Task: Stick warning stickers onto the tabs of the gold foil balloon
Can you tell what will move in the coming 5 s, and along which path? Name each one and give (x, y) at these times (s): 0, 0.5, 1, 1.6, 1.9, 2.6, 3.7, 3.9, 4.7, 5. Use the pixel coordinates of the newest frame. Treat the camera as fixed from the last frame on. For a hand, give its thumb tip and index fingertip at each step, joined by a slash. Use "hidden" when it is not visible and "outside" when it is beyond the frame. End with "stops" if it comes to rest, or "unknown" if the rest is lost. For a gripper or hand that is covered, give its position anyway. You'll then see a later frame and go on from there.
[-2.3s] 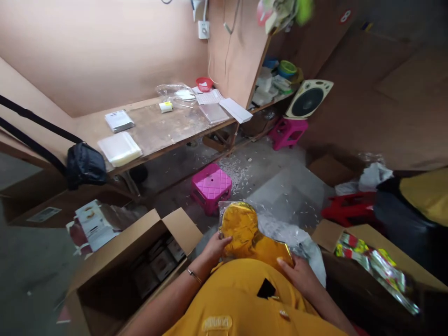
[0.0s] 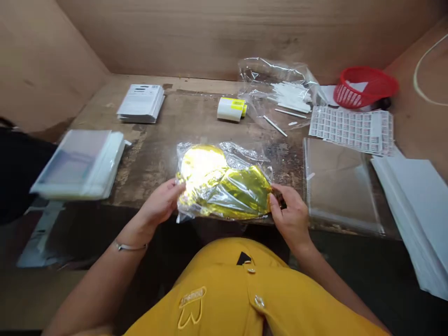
gold foil balloon stack: (223, 183) (225, 186) (227, 188) (231, 180) (216, 177) (212, 171) (212, 173) (211, 171) (213, 169) (224, 130)
clear plastic balloon bag: (225, 177) (228, 180) (231, 181) (231, 170) (223, 166) (215, 168) (211, 166) (211, 165) (214, 165) (220, 133)
left hand: (191, 182)/(193, 179) (190, 172)/(193, 170) (197, 210)/(194, 209) (208, 177)/(203, 163) (178, 159)/(200, 159) (182, 131)/(174, 117) (177, 164)/(173, 165) (176, 165)/(172, 166) unknown
right hand: (271, 195)/(269, 187) (269, 192)/(264, 187) (268, 192)/(263, 189) (221, 191)/(212, 186) (257, 159)/(249, 155) (270, 191)/(264, 189) (258, 198)/(259, 204) (261, 199)/(262, 203) (252, 155)/(263, 158) (275, 146)/(282, 147)

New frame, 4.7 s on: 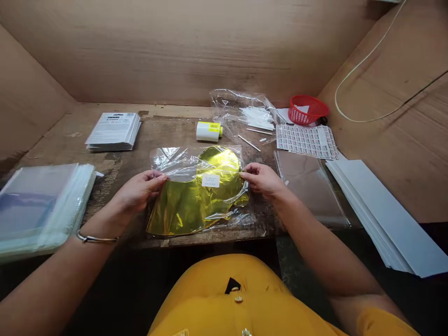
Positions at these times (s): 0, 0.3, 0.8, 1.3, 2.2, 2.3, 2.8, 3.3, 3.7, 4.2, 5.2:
gold foil balloon stack: (199, 191) (207, 155) (203, 193) (207, 196) (207, 198) (206, 198) (204, 197) (204, 199) (204, 200) (204, 197) (209, 199)
clear plastic balloon bag: (199, 187) (203, 158) (200, 200) (205, 202) (204, 202) (205, 202) (202, 201) (202, 203) (202, 204) (208, 202) (216, 204)
right hand: (235, 173)/(244, 174) (254, 164)/(259, 164) (249, 198)/(239, 201) (220, 166)/(219, 163) (224, 163)/(225, 165) (224, 164)/(224, 165) (217, 175)/(220, 181) (232, 193)/(230, 198) (233, 205)/(223, 191) (241, 216)/(233, 204) (246, 216)/(241, 210)

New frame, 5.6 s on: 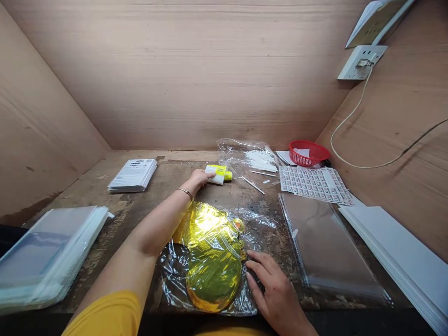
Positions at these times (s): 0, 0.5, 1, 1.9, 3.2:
gold foil balloon stack: (210, 250) (210, 250) (210, 250) (211, 238) (211, 238)
roll of yellow labels: (218, 175) (221, 177) (216, 172) (205, 160) (205, 160)
right hand: (252, 274)/(245, 265) (252, 273)/(244, 265) (253, 273)/(245, 264) (267, 252)/(268, 245) (238, 244)/(237, 239)

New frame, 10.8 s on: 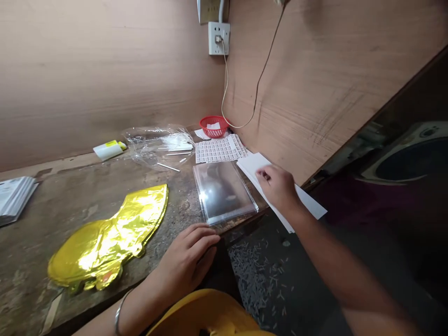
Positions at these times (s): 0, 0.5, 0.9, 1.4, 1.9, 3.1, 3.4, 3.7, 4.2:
sheet of CE warning stickers: (220, 149) (219, 150) (220, 148) (133, 168) (120, 297) (107, 316) (114, 304) (116, 304) outside
right hand: (258, 174)/(255, 175) (232, 142)/(236, 140) (233, 140)/(237, 139) (158, 180)/(146, 169) (117, 263)/(128, 261) (103, 292)/(123, 291) (105, 294)/(121, 295) (99, 301)/(111, 303) (111, 291)/(97, 294)

